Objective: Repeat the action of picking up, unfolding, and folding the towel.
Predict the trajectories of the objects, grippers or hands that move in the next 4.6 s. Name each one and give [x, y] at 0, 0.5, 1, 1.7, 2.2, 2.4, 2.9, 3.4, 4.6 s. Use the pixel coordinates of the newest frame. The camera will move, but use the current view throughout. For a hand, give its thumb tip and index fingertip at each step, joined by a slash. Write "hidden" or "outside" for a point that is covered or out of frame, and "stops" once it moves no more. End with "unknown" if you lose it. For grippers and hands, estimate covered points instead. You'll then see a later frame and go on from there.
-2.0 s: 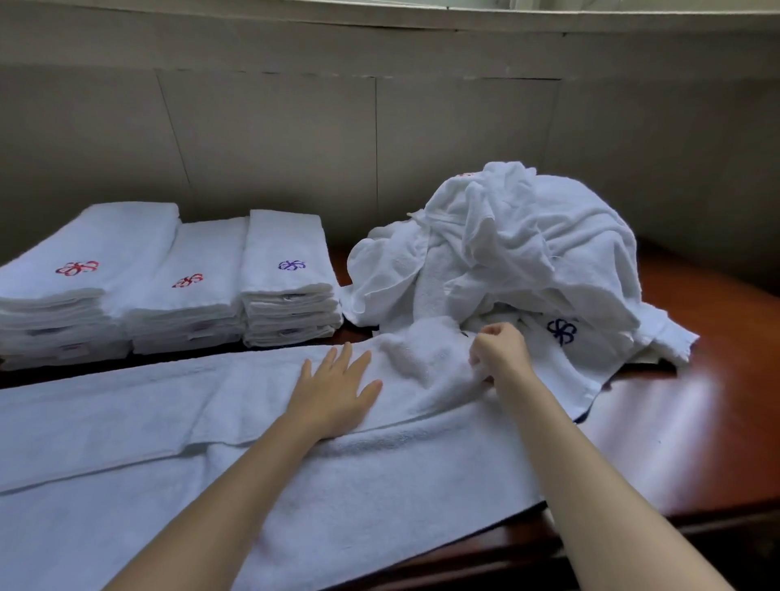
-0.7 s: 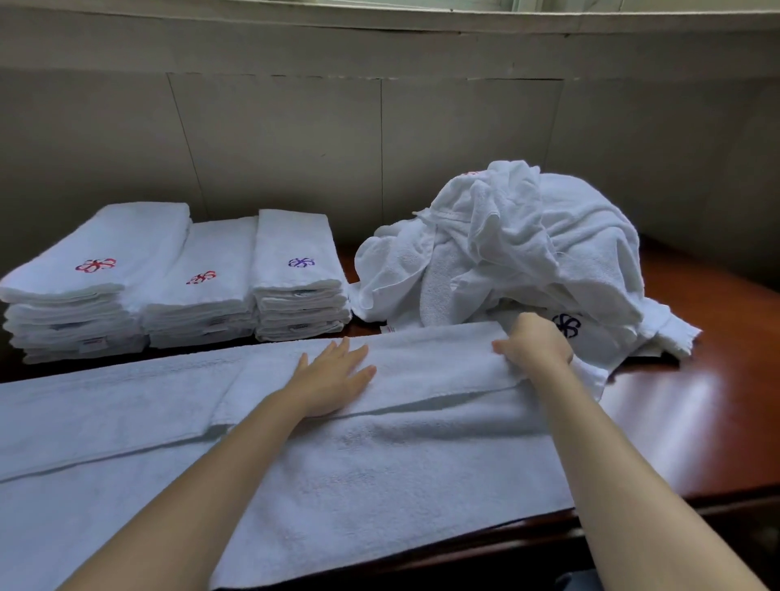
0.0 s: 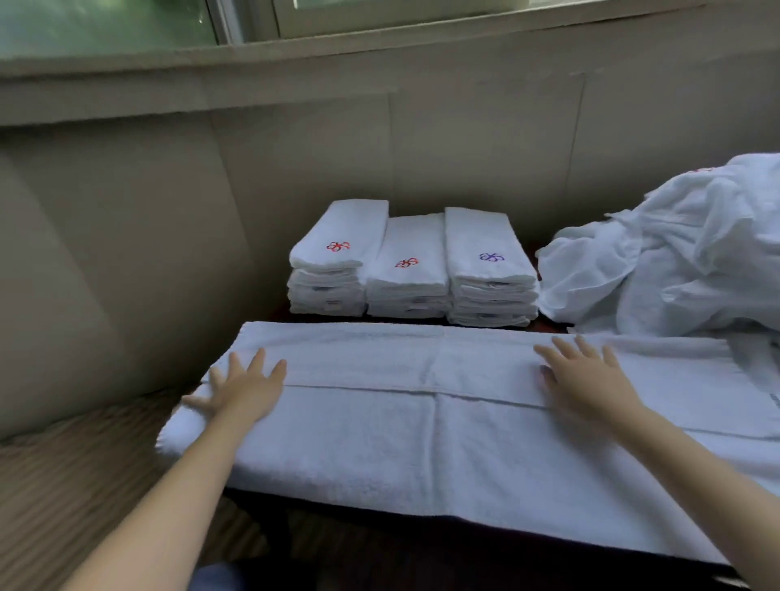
white towel with red flower logo: [436, 414] [426, 414] [423, 413] [438, 357] [434, 356] [441, 365] [447, 384] [444, 382] [483, 385]
left hand: [282, 359]/[262, 346] [277, 355]/[263, 345] [303, 464]/[324, 441] [240, 320]/[238, 330] [390, 331]/[379, 321] [436, 342]/[421, 325] [428, 357]/[419, 338] [453, 364]/[435, 340] [369, 308]/[368, 275]
right hand: [537, 364]/[534, 340] [470, 393]/[465, 371] [487, 512]/[466, 483] [488, 321]/[496, 323] [499, 326]/[519, 323] [546, 357]/[542, 350] outside [702, 391]/[689, 355] [514, 288]/[482, 312]

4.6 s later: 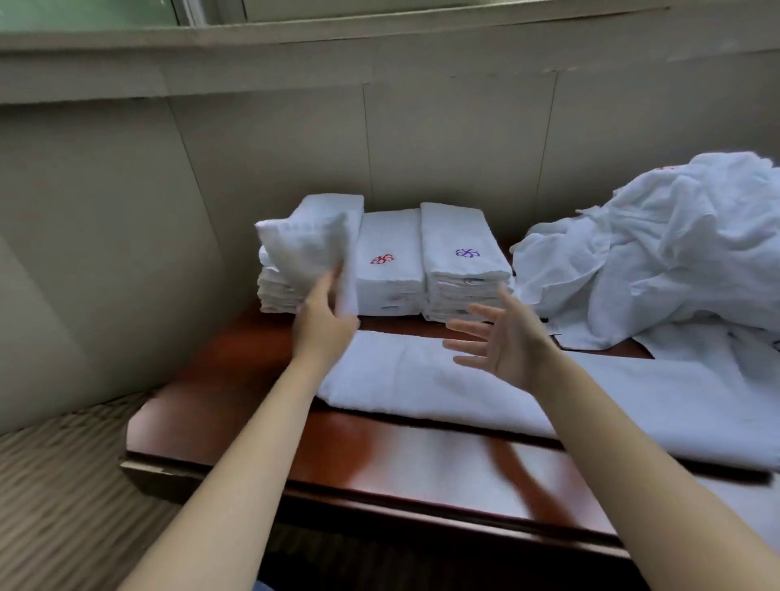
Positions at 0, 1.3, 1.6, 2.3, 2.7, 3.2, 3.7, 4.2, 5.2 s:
white towel with red flower logo: [463, 384] [568, 391] [569, 389] [561, 302] [514, 404] [518, 407] [544, 441] [541, 416] [396, 252]
left hand: [346, 307]/[345, 273] [452, 370]/[456, 366] [447, 364]/[459, 368] [522, 330]/[523, 316] [446, 391]/[434, 405] [469, 395]/[446, 349] [531, 382]/[538, 348] [500, 356]/[511, 302] [377, 236]/[361, 225]
right hand: [493, 285]/[461, 309] [704, 386]/[702, 399] [703, 377]/[719, 350] [625, 240]/[585, 240] [605, 369]/[612, 357] [595, 374]/[601, 342] [596, 375]/[607, 334] [588, 364]/[576, 282] [415, 232]/[421, 233]

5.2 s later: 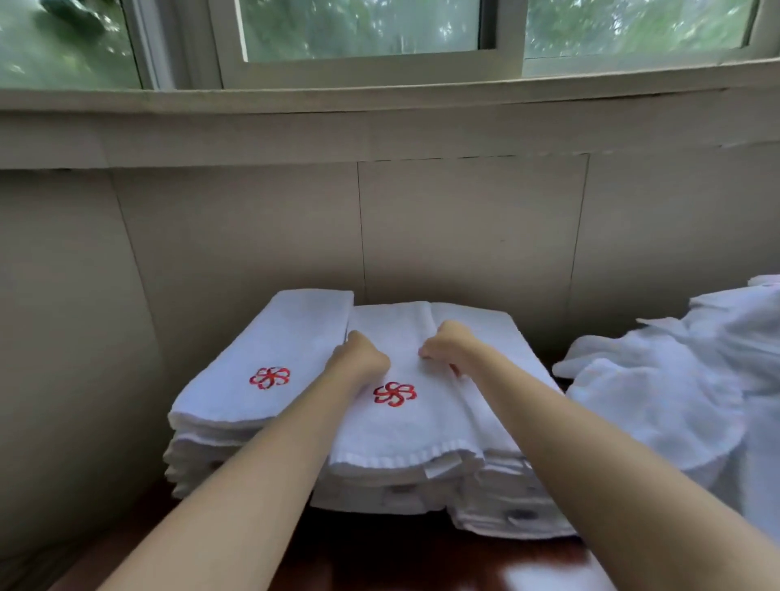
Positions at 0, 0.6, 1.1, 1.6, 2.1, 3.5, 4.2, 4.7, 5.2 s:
white towel with red flower logo: [400, 384] [397, 379] [391, 379] [399, 381] [402, 375] [391, 361] stops
white towel with red flower logo: [746, 366] [746, 366] [746, 366] [746, 366] hidden [712, 390] [691, 387] [633, 404] [615, 496]
left hand: [371, 359]/[349, 340] [377, 353]/[348, 331] [381, 384]/[340, 349] [333, 399]/[340, 387] [386, 332]/[378, 328] [671, 526]/[679, 468] outside [742, 482]/outside outside
right hand: [426, 351]/[435, 353] [403, 331]/[434, 327] [393, 357]/[410, 379] [418, 370]/[449, 359] [426, 321]/[414, 295] outside outside outside outside

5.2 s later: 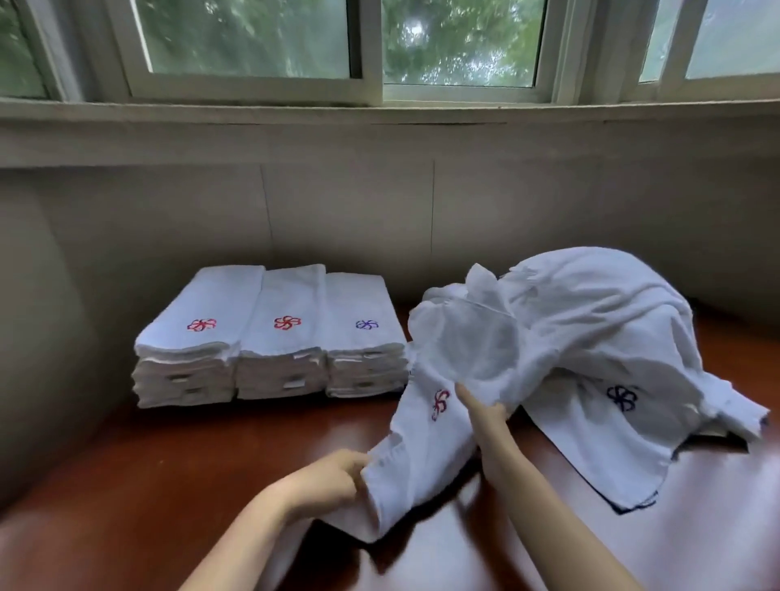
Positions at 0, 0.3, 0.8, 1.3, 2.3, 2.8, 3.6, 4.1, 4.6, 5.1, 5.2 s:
white towel with red flower logo: [451, 390] [448, 392] [444, 402] [436, 397] [448, 410] [452, 423] [380, 462] [379, 535] [368, 529] [359, 542] [360, 533]
left hand: [347, 507]/[383, 505] [393, 488]/[370, 481] [282, 443]/[294, 441] [327, 451]/[351, 402] [357, 450]/[367, 419] [354, 392]/[358, 399] [193, 451]/[174, 408] [259, 473]/[254, 465] [202, 477]/[197, 451] [329, 459]/[302, 434] [321, 451]/[295, 427]
right hand: [453, 385]/[480, 400] [463, 406]/[474, 422] [479, 424]/[484, 431] [481, 435]/[491, 387] [445, 411]/[484, 396] [419, 482]/[432, 478] [439, 460]/[438, 454] [414, 505]/[412, 526] [411, 469]/[426, 451] [429, 449]/[436, 471] [471, 428]/[482, 451]

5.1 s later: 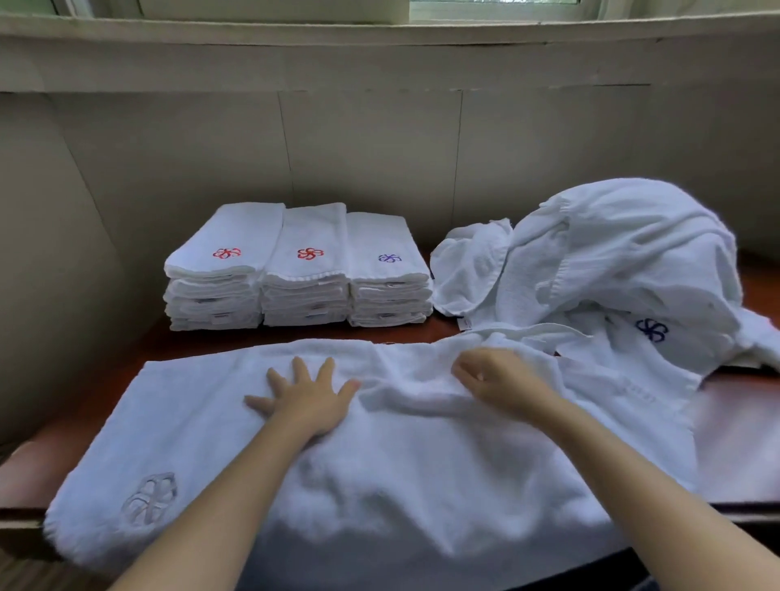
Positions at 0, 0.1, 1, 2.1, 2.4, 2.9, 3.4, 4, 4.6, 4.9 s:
white towel with red flower logo: [384, 451] [386, 444] [403, 442] [364, 432] [379, 394] [389, 434] [382, 441] [388, 442] [359, 431] [370, 427]
left hand: [355, 376]/[328, 356] [348, 369]/[321, 350] [427, 383]/[411, 367] [144, 368]/[143, 367] [143, 294]/[153, 293] [122, 393]/[123, 385] [125, 401]/[91, 404] [230, 372]/[224, 361] [310, 359]/[310, 346] [539, 385]/[536, 355]
right hand: [455, 366]/[462, 386] [498, 349]/[509, 367] [698, 399]/[697, 395] [478, 326]/[481, 318] [519, 254]/[518, 239] [540, 357]/[543, 342] [423, 379]/[423, 382] [443, 402]/[419, 393] [611, 388]/[598, 352] [616, 370]/[608, 363]

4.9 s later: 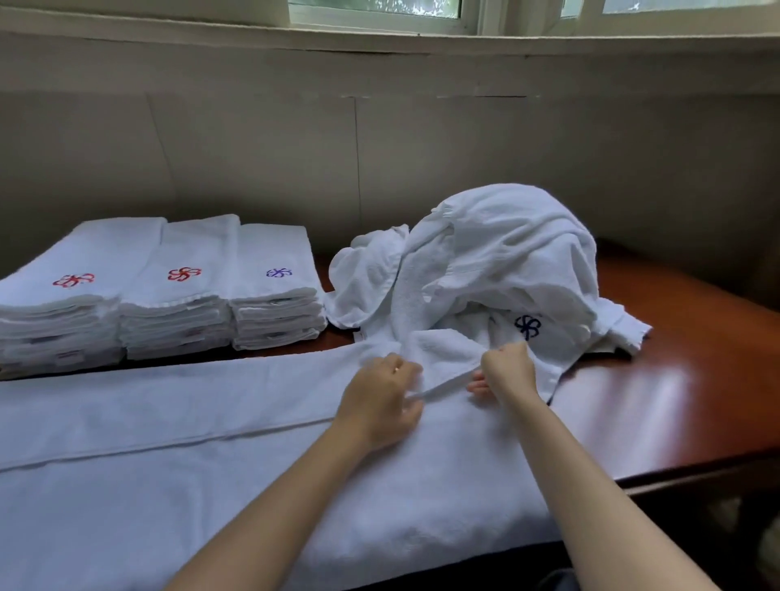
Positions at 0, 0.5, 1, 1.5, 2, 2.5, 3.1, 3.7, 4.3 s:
white towel with red flower logo: [244, 463] [306, 443] [277, 451] [241, 463] [240, 473] [204, 474] [231, 413] [247, 394] [252, 405]
left hand: [420, 393]/[419, 362] [423, 268]/[418, 298] [404, 374]/[397, 343] [327, 391]/[317, 362] [164, 436]/[152, 404] outside/[155, 543] outside outside [280, 375]/[277, 356]
right hand: [491, 369]/[488, 362] [482, 338]/[475, 336] [496, 353]/[500, 332] [470, 349]/[464, 326] [360, 414]/[356, 396] [276, 543]/[242, 511] [338, 348]/[342, 354] [337, 347]/[345, 341] [370, 388]/[358, 370]

